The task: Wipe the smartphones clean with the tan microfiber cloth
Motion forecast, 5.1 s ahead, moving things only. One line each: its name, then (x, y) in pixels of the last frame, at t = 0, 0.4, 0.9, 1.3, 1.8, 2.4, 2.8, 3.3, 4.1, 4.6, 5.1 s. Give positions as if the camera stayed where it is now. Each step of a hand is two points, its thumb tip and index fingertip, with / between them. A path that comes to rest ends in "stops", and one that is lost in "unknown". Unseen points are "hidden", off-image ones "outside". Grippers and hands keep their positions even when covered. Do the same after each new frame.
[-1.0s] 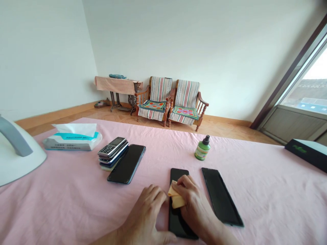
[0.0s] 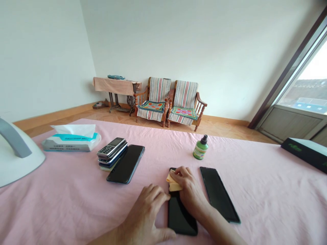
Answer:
tan microfiber cloth: (173, 182) (176, 221) (175, 214) (176, 212) (181, 233) (185, 185) (189, 192) (193, 211) (188, 183) (195, 231) (181, 174)
left hand: (173, 244)/(172, 204) (173, 232)/(171, 204) (172, 237)/(171, 185) outside/(174, 196) (171, 236)/(175, 193) (176, 244)/(176, 194) (178, 244)/(177, 195) (180, 244)/(178, 196) stops
right hand: (180, 182)/(169, 182) (175, 220)/(164, 209) (173, 213)/(166, 211) (174, 209)/(168, 211) (173, 235)/(168, 236) (189, 188)/(181, 188) (190, 190)/(187, 197) (193, 207)/(192, 217) (189, 181)/(186, 187) (192, 225)/(190, 234) (183, 174)/(178, 177)

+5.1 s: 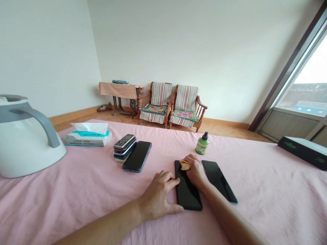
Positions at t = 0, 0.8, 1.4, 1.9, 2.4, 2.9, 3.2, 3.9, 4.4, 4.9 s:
tan microfiber cloth: (184, 165) (186, 195) (181, 176) (181, 176) (204, 214) (203, 218) (195, 219) (190, 217) (198, 185) (195, 178)
left hand: (186, 216)/(183, 182) (184, 217)/(180, 177) (185, 216)/(180, 179) (182, 210)/(178, 176) (185, 213)/(181, 176) (182, 213)/(182, 176) (181, 212)/(182, 177) (182, 212)/(182, 176) (186, 210)/(183, 176) (186, 211)/(182, 176)
right hand: (186, 164)/(182, 167) (185, 192)/(181, 195) (183, 175)/(177, 176) (182, 175)/(176, 176) (199, 211)/(189, 208) (195, 212)/(187, 210) (191, 213)/(182, 212) (188, 213)/(179, 213) (198, 185)/(191, 186) (195, 177)/(189, 178)

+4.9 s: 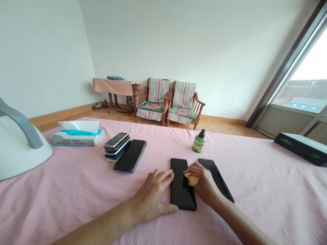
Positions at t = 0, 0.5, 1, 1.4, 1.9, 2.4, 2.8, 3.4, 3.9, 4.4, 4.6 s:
dark smartphone: (182, 184) (182, 184) (182, 184) (181, 182) (182, 183) (174, 178) (176, 176) (173, 175) (173, 173) (171, 172) (171, 173)
tan microfiber cloth: (191, 178) (186, 164) (177, 167) (185, 214) (192, 184) (188, 179) (199, 161) (186, 175) (187, 168) (183, 174) (188, 150)
left hand: (181, 214)/(178, 177) (181, 214)/(178, 176) (176, 215)/(170, 174) (175, 210)/(172, 175) (178, 212)/(182, 185) (172, 203)/(181, 180) (165, 196)/(175, 191) (165, 191)/(175, 189) (166, 190)/(172, 194) (165, 191)/(172, 188) (166, 192)/(174, 178)
right hand: (191, 177)/(185, 178) (189, 164)/(182, 165) (178, 166)/(170, 167) (179, 210)/(172, 210) (188, 183)/(185, 186) (181, 177)/(178, 180) (195, 161)/(190, 156) (185, 171)/(177, 164) (186, 170)/(178, 163) (181, 171)/(174, 166) (187, 152)/(181, 149)

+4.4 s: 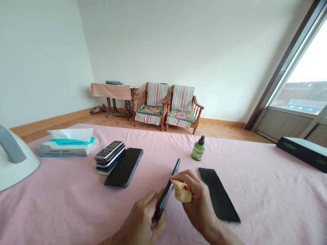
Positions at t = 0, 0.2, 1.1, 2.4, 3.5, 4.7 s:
dark smartphone: (169, 187) (168, 188) (166, 188) (169, 191) (170, 178) (168, 181)
tan microfiber cloth: (181, 191) (187, 161) (175, 191) (187, 170) (201, 168) (193, 192)
left hand: (162, 211)/(169, 208) (163, 212)/(172, 195) (163, 211)/(170, 205) (161, 209)/(174, 192) (159, 190)/(161, 191) (161, 188)/(164, 186)
right hand: (180, 187)/(171, 181) (186, 163)/(179, 159) (172, 188)/(163, 183) (186, 170)/(179, 166) (194, 167)/(194, 169) (191, 187)/(184, 172)

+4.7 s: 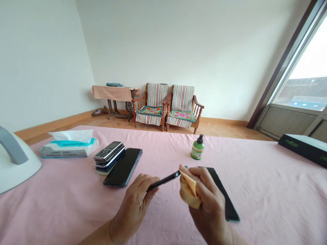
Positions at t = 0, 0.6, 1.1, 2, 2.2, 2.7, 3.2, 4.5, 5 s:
dark smartphone: (166, 180) (155, 183) (154, 184) (162, 197) (166, 193) (165, 193) (167, 193) (172, 190) (172, 191)
tan microfiber cloth: (189, 191) (179, 189) (175, 184) (190, 192) (189, 193) (187, 219) (181, 235) (197, 197) (196, 199)
left hand: (158, 188)/(162, 186) (152, 179)/(144, 155) (148, 171)/(147, 154) (156, 175)/(155, 162) (159, 181)/(158, 164) (154, 215)/(165, 194) (155, 211)/(170, 192) (166, 217)/(171, 203) (164, 217)/(173, 204)
right hand: (188, 185)/(180, 171) (172, 187)/(167, 191) (168, 181)/(165, 188) (185, 187)/(184, 197) (186, 188)/(186, 200) (189, 216)/(181, 228) (184, 225)/(171, 242) (190, 189)/(184, 189) (189, 191)/(186, 192)

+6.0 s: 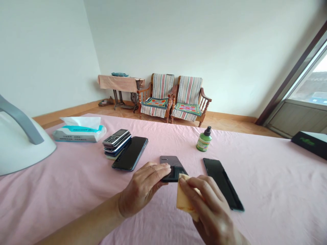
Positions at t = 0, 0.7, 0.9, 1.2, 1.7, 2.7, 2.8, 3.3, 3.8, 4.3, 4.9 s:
tan microfiber cloth: (186, 197) (187, 202) (184, 198) (180, 199) (189, 203) (183, 198) (185, 198) (178, 200) (188, 196) (173, 204) (185, 201)
left hand: (166, 181)/(173, 171) (165, 180)/(171, 174) (165, 183)/(171, 175) (166, 182)/(172, 176) (164, 181)/(170, 175) (166, 181)/(171, 176) (166, 182)/(172, 176) (167, 182)/(172, 177) (166, 181)/(172, 175) (167, 186)/(174, 181) (167, 184)/(172, 179)
right hand: (192, 196)/(178, 180) (194, 203)/(180, 188) (191, 204)/(179, 185) (188, 203)/(177, 186) (195, 205)/(183, 190) (189, 203)/(178, 186) (189, 201)/(179, 183) (187, 202)/(176, 187) (192, 196)/(181, 182) (178, 203)/(166, 191) (190, 200)/(178, 188)

